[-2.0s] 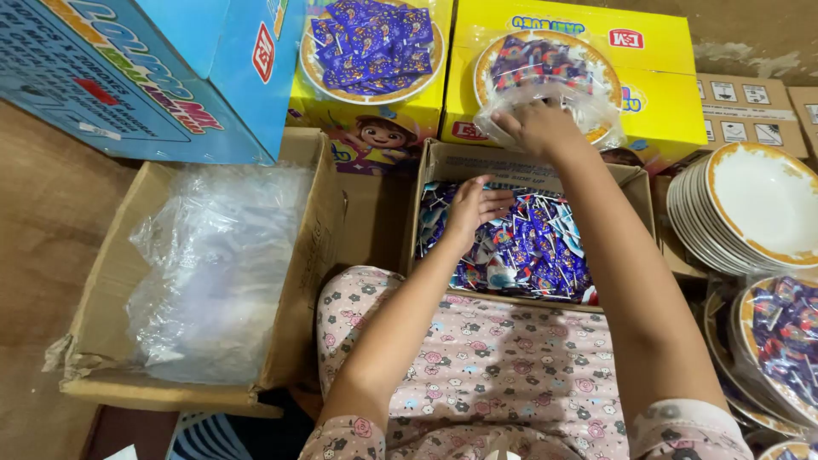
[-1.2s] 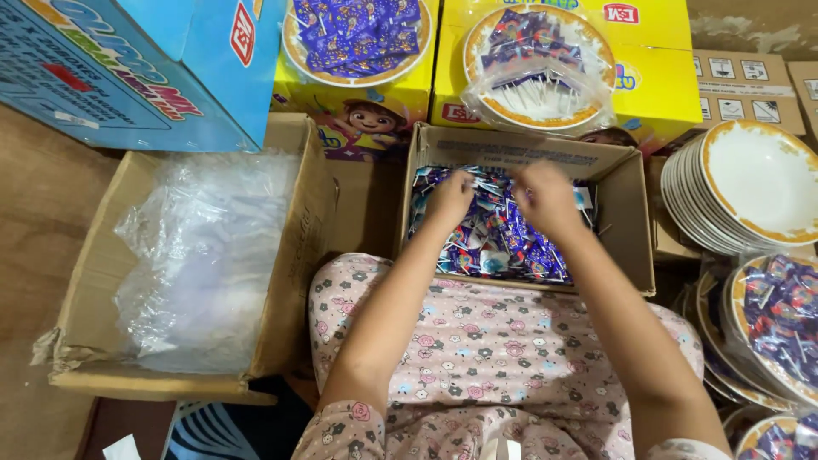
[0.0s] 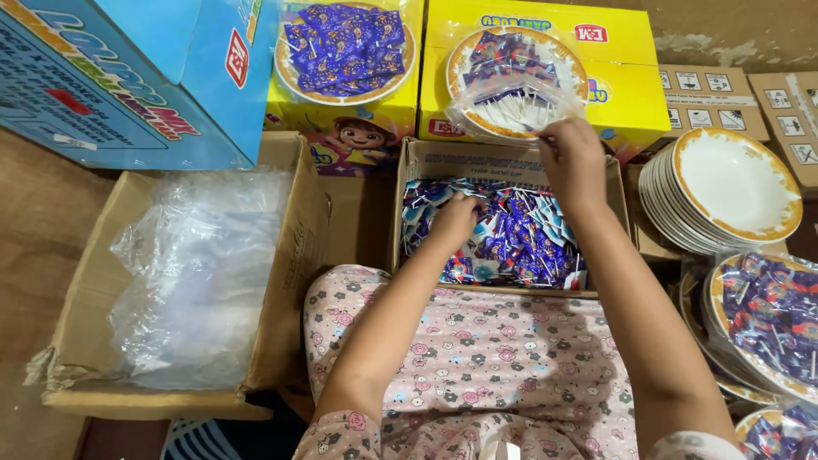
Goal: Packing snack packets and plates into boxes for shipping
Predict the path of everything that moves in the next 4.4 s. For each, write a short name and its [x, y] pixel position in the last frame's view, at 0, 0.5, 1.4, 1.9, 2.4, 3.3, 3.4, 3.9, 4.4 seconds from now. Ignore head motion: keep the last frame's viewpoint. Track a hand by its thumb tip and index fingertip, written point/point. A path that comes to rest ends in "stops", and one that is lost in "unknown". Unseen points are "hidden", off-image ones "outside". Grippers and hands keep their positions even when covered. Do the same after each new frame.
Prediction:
purple wrapped lollipop: [544, 137] [492, 108] stops
purple wrapped lollipop: hidden hidden hidden hidden hidden [482, 192] [483, 192] [549, 133] [537, 118]
left hand: [476, 216]/[483, 211] [478, 210]/[479, 205] [449, 184]/[450, 173] [442, 180]/[444, 169] [443, 184]/[442, 173] [474, 202]/[471, 195] [479, 202]/[476, 196] [468, 199]/[468, 192] [470, 192]/[468, 188]
right hand: [538, 144]/[538, 134] [495, 122]/[486, 108] [526, 126]/[521, 123] [503, 144]/[503, 142] [483, 221]/[486, 205] [488, 200]/[488, 191] [493, 189]/[491, 187] [564, 136]/[571, 138] [550, 137]/[545, 122]

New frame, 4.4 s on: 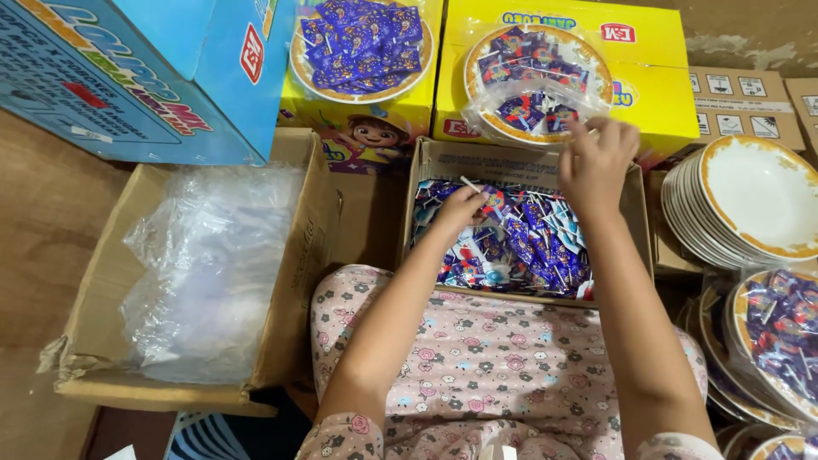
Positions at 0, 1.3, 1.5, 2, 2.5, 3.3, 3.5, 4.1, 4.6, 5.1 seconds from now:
purple wrapped lollipop: [489, 199] [558, 110] [556, 108] [555, 109] hidden hidden hidden hidden hidden hidden
purple wrapped lollipop: hidden hidden hidden hidden hidden [529, 124] [495, 106] [500, 109] [500, 109] hidden
purple wrapped lollipop: hidden hidden hidden hidden hidden hidden hidden [520, 177] [565, 128] [534, 115]
left hand: [487, 194]/[485, 190] [492, 190]/[499, 186] [491, 192]/[498, 187] [467, 188]/[473, 178] [478, 203]/[479, 200] [473, 211]/[470, 212] [471, 211]/[469, 214] [512, 184]/[514, 160] [478, 188]/[478, 185] [450, 198]/[447, 196]
right hand: [573, 141]/[569, 125] [516, 140]/[550, 114] [515, 131]/[544, 115] [502, 218]/[490, 213] [495, 236]/[494, 232] [538, 125]/[532, 123] [495, 110]/[495, 106] [541, 183]/[523, 162] [588, 130]/[581, 128] [550, 135]/[538, 123]

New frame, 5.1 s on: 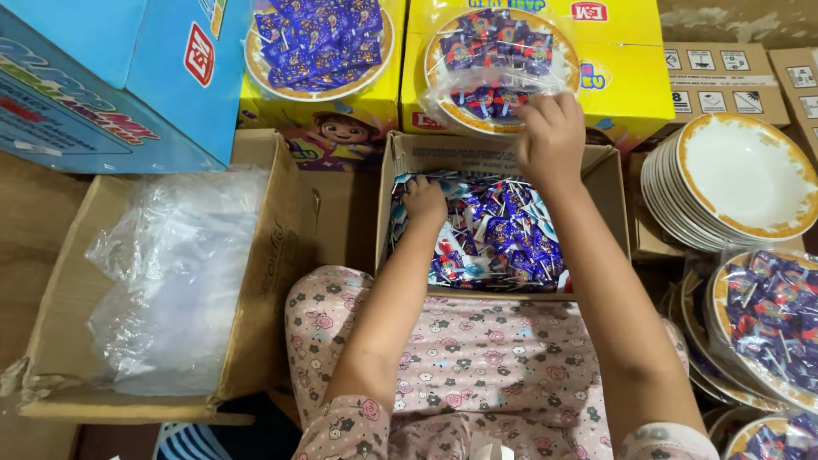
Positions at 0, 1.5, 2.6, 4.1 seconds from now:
purple wrapped lollipop: hidden [475, 203] [486, 122] [490, 104]
left hand: [436, 192]/[433, 190] [447, 179]/[448, 170] [477, 131]/[479, 134] [428, 199]/[432, 195]
right hand: [529, 126]/[515, 114] [481, 212]/[472, 200] [535, 107]/[530, 107] [466, 206]/[455, 195]

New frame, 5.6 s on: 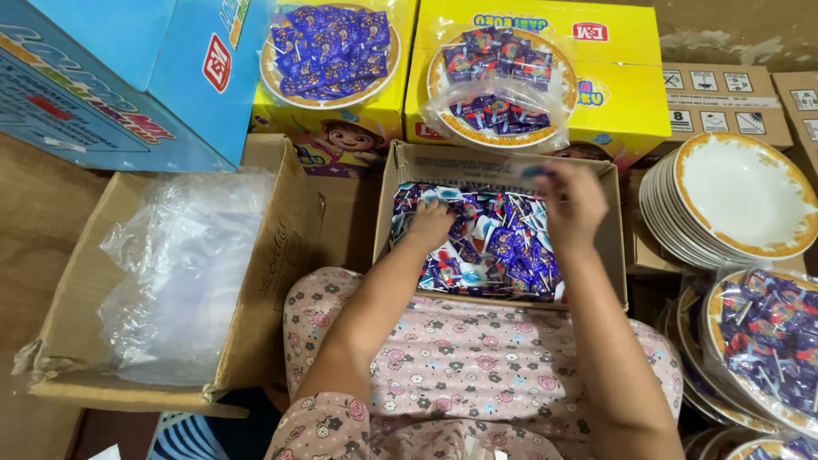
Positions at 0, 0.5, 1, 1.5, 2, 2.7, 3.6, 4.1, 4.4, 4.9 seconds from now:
purple wrapped lollipop: [534, 172] [517, 115] [531, 117] hidden hidden hidden hidden hidden hidden hidden
purple wrapped lollipop: hidden hidden hidden hidden [477, 221] [482, 104] hidden hidden hidden hidden
left hand: [446, 232]/[450, 219] [437, 222]/[450, 215] [459, 228]/[462, 229] [478, 263]/[482, 256] [480, 229]/[487, 220] [485, 122]/[489, 111] [438, 176]/[450, 166] [424, 213]/[425, 209] [424, 213]/[422, 215] [431, 197]/[443, 188]
right hand: [534, 174]/[544, 163] [517, 113]/[531, 126] [491, 221]/[481, 221] [488, 234]/[488, 230] [500, 220]/[503, 213] [494, 222]/[497, 215] [529, 112]/[536, 128] [447, 214]/[440, 208] [426, 227]/[423, 202] [455, 228]/[461, 208]

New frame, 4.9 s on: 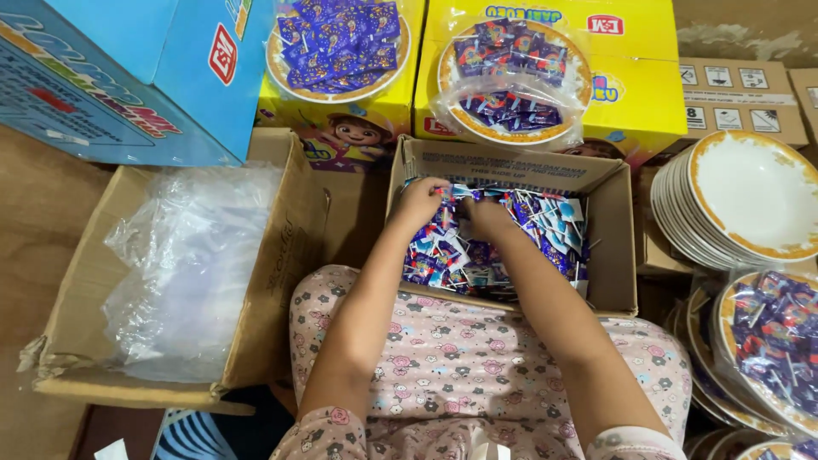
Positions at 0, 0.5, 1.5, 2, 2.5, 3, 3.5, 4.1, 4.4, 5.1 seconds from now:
purple wrapped lollipop: [444, 193] [455, 190] [505, 130] hidden hidden hidden hidden hidden hidden hidden
purple wrapped lollipop: hidden hidden hidden hidden hidden hidden hidden [530, 130] [501, 102] hidden
purple wrapped lollipop: hidden hidden hidden hidden hidden hidden hidden hidden [473, 174] [488, 106]
left hand: [438, 199]/[450, 190] [455, 190]/[453, 180] [476, 165]/[485, 140] [435, 173]/[441, 162] [434, 174]/[441, 161] [444, 214]/[445, 212] [427, 217]/[429, 221] [460, 214]/[460, 210] [454, 179]/[474, 168] [479, 105]/[483, 100]
right hand: [461, 229]/[467, 208] [476, 215]/[472, 207] [466, 226]/[466, 211] [514, 120]/[505, 118] [477, 147]/[485, 138] [469, 213]/[468, 208] [467, 243]/[460, 227] [543, 131]/[532, 128] [506, 95]/[502, 98] [520, 113]/[514, 107]

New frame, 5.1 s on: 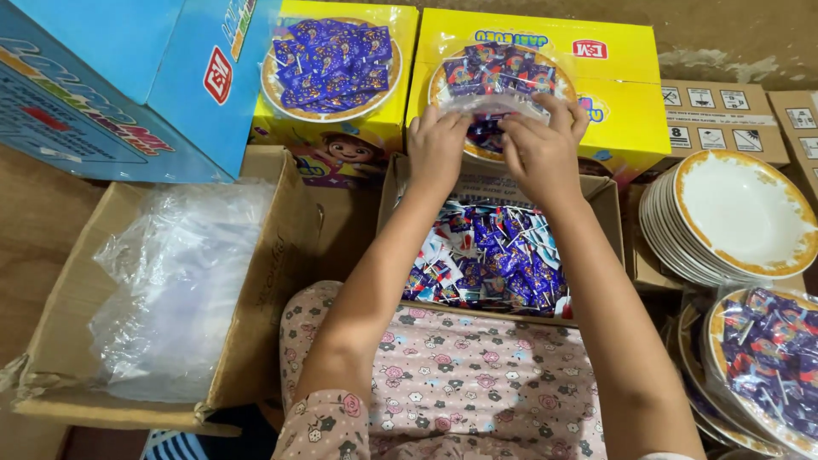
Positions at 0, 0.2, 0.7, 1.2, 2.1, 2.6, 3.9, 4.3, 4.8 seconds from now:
blue lollipop in white wrapper: hidden hidden hidden hidden [493, 219] [544, 207] stops
purple wrapped lollipop: hidden hidden hidden hidden [450, 211] [458, 221] [542, 134] [549, 138] [555, 142]
left hand: [467, 124]/[471, 120] [472, 134]/[473, 113] [453, 213]/[466, 207] [431, 212]/[431, 210] [439, 210]/[440, 204] [446, 214]/[467, 213] [543, 141]/[544, 141] [546, 143]/[552, 133] [548, 158]/[550, 144]
right hand: [506, 132]/[500, 126] [506, 141]/[520, 111] [474, 228]/[472, 222] [457, 239]/[453, 225] [493, 237]/[490, 214] [546, 202]/[546, 203] stops

